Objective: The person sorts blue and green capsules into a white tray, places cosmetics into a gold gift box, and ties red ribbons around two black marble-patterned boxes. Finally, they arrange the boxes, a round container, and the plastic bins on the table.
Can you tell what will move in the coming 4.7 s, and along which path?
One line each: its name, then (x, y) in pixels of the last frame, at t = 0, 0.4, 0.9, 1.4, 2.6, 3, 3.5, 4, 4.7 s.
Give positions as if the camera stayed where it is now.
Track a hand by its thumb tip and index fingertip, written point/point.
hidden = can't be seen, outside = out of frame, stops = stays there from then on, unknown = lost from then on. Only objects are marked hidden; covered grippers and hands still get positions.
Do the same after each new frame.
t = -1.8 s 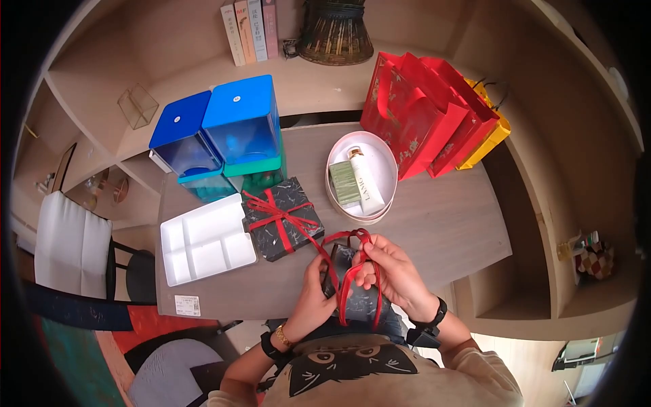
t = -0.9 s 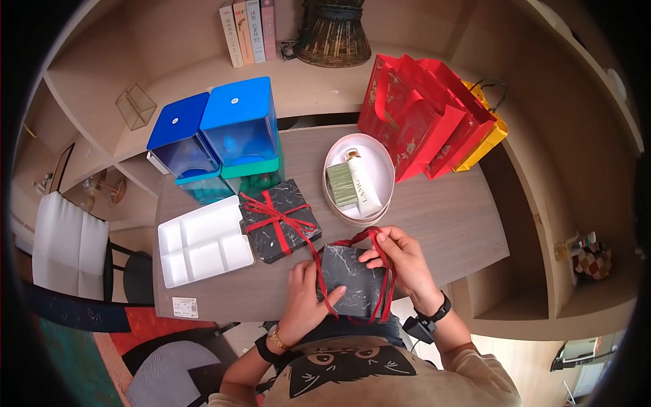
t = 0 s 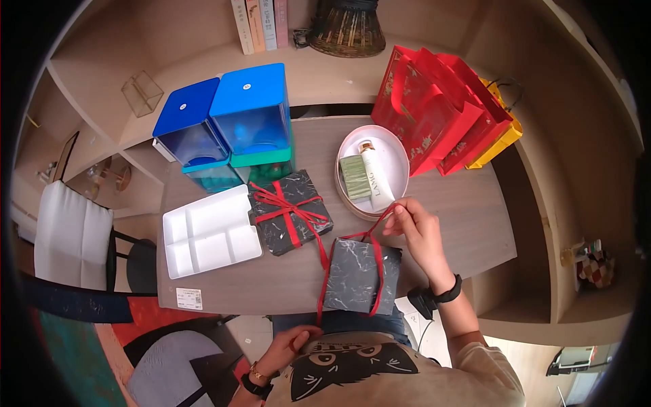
black marble-patterned box: (361, 277) (361, 277) (361, 277) (371, 274) (369, 259) (373, 287) (359, 290) (348, 250) (370, 264)
red ribbon: (372, 244) (368, 245) (371, 247) (388, 254) (366, 254) (378, 276) (358, 283) (349, 247) (354, 252)
left hand: (310, 333)/(318, 329) (279, 346)/(282, 337) (337, 323)/(349, 273) (357, 307)/(378, 255) (362, 304)/(367, 246) (359, 331)/(377, 278) (335, 344)/(363, 271) (348, 303)/(348, 245) (322, 249)/(317, 247)
right hand: (399, 206)/(390, 211) (411, 224)/(405, 223) (406, 259)/(408, 260) (414, 269)/(411, 278) (423, 273)/(429, 231) (413, 264)/(400, 212) (393, 230)/(353, 222) (375, 298)/(372, 292) (408, 274)/(393, 275)

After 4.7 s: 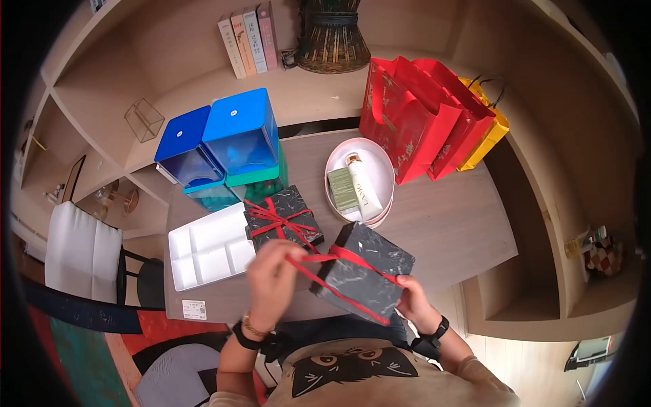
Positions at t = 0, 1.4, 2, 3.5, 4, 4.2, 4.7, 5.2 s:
black marble-patterned box: (363, 272) (454, 247) (353, 265) (277, 284) (296, 254) (308, 240) (346, 126) (310, 156)
red ribbon: (341, 259) (408, 266) (356, 255) (289, 221) (275, 270) (297, 256) (351, 134) (321, 181)
left hand: (304, 255)/(300, 255) (298, 311)/(265, 276) (335, 317)/(335, 266) (230, 275)/(255, 256) (249, 261)/(271, 242) (259, 248)/(281, 237) (271, 128)/(312, 115) (261, 155)/(289, 146)
right hand: (399, 279)/(386, 281) (435, 257)/(422, 255) (389, 283)/(371, 269) (389, 253)/(393, 252) (353, 314)/(355, 311) (357, 307)/(357, 306) (345, 267)/(337, 281) (366, 268)/(360, 279)

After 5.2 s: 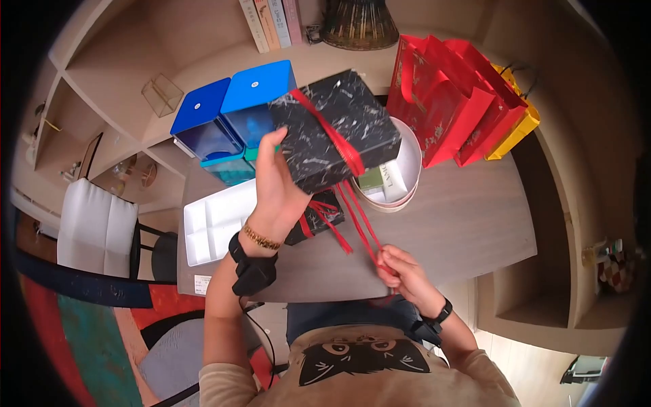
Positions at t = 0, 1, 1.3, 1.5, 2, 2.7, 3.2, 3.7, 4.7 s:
black marble-patterned box: (336, 130) (375, 260) (374, 265) (375, 270) (339, 212) (297, 199) (333, 221) (349, 272) (387, 307)
red ribbon: (346, 158) (377, 265) (379, 265) (378, 270) (341, 232) (336, 228) (365, 237) (332, 265) (379, 300)
left hand: (282, 127)/(313, 119) (347, 259)/(357, 229) (340, 258)/(354, 240) (337, 260)/(352, 247) (292, 213)/(319, 202) (310, 239)/(291, 206) (330, 245)/(304, 206) (305, 249)/(318, 240) (343, 279)/(365, 288)
right hand: (386, 253)/(379, 264) (383, 262)/(368, 230) (394, 238)/(382, 216) (413, 225)/(387, 196) (381, 251)/(370, 242) (331, 284)/(339, 245) (356, 274)/(350, 283) (384, 248)/(363, 234) (398, 231)/(363, 280)

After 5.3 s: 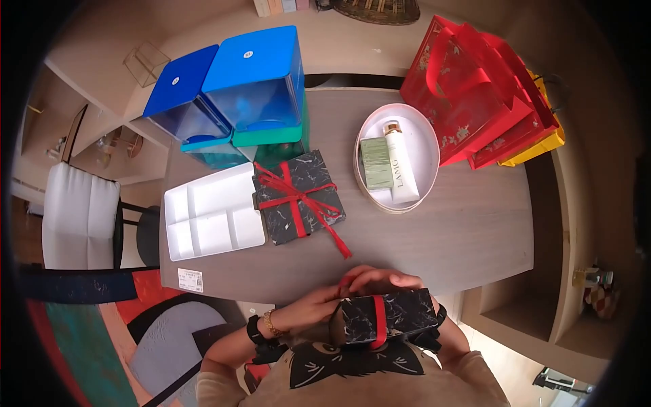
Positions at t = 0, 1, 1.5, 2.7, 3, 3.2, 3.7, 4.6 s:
black marble-patterned box: (384, 317) (385, 337) (386, 330) (384, 323) (381, 315) (383, 304) (388, 303) (440, 284)
red ribbon: (379, 310) (381, 323) (377, 315) (388, 315) (390, 312) (389, 300) (410, 293) (346, 277)
left hand: (345, 306)/(357, 295) (365, 305)/(359, 303) (358, 302)/(358, 287) (344, 307)/(348, 299) (350, 341)/(353, 295) (353, 319)/(353, 280) (329, 274)/(350, 269) (247, 269)/(255, 229)
right hand: (398, 275)/(353, 296) (400, 308)/(371, 312) (392, 298)/(361, 282) (402, 281)/(374, 307) (443, 286)/(372, 297) (435, 305)/(387, 283) (437, 287)/(401, 278) (453, 271)/(427, 256)

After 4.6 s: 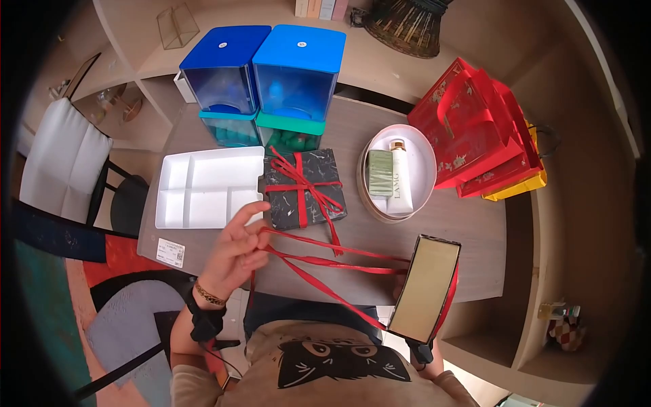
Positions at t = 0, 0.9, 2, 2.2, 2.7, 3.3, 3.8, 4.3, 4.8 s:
black marble-patterned box: (425, 289) (453, 286) (399, 239) (393, 251) (377, 261) (371, 262) (399, 257) (383, 262) (374, 305)
red ribbon: (346, 267) (348, 275) (398, 299) (396, 304) (395, 292) (387, 284) (394, 280) (393, 268) (385, 295)
left hand: (256, 241)/(267, 205) (253, 262)/(235, 231) (360, 294)/(361, 277) (365, 294)/(352, 245) (350, 271)/(340, 265) (340, 268)/(342, 273) (345, 295)/(349, 270) (355, 309)/(357, 313) (325, 292)/(330, 283)
right hand: (439, 277)/(415, 262) (449, 260)/(433, 250) (443, 249)/(425, 235) (434, 258)/(415, 243) (406, 271)/(429, 249) (393, 265)/(411, 233) (434, 258)/(424, 245) (420, 259)/(404, 243) (408, 278)/(374, 253)

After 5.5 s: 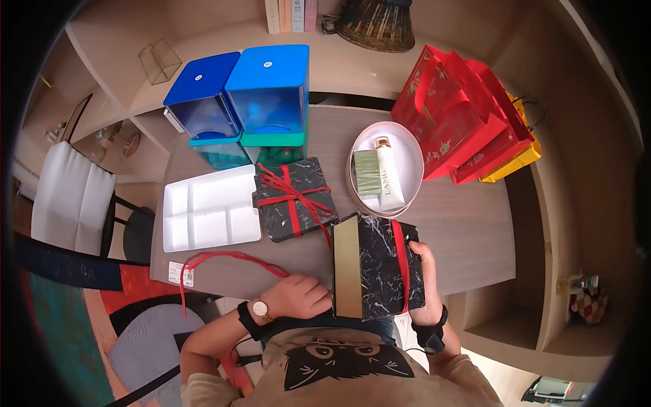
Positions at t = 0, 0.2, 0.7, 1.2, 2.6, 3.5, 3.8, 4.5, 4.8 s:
black marble-patterned box: (377, 267) (378, 266) (370, 287) (358, 293) (359, 282) (304, 277) (308, 284) (349, 288) (354, 281)
red ribbon: (403, 265) (406, 265) (400, 274) (380, 281) (373, 279) (290, 276) (294, 280) (369, 280) (364, 259)
left hand: (323, 299)/(321, 297) (322, 304)/(315, 306) (338, 279)/(347, 268) (339, 293)/(353, 267) (305, 279)/(305, 276) (272, 244)/(290, 249) (275, 249)/(293, 253) (331, 302)/(316, 263) (328, 307)/(321, 265)
right hand: (410, 243)/(390, 244) (413, 242)/(387, 243) (405, 246)/(370, 252) (389, 256)/(358, 261) (393, 261)/(372, 259) (366, 288)/(356, 272) (353, 285)/(348, 281) (374, 266)/(365, 239) (382, 297)/(370, 244)

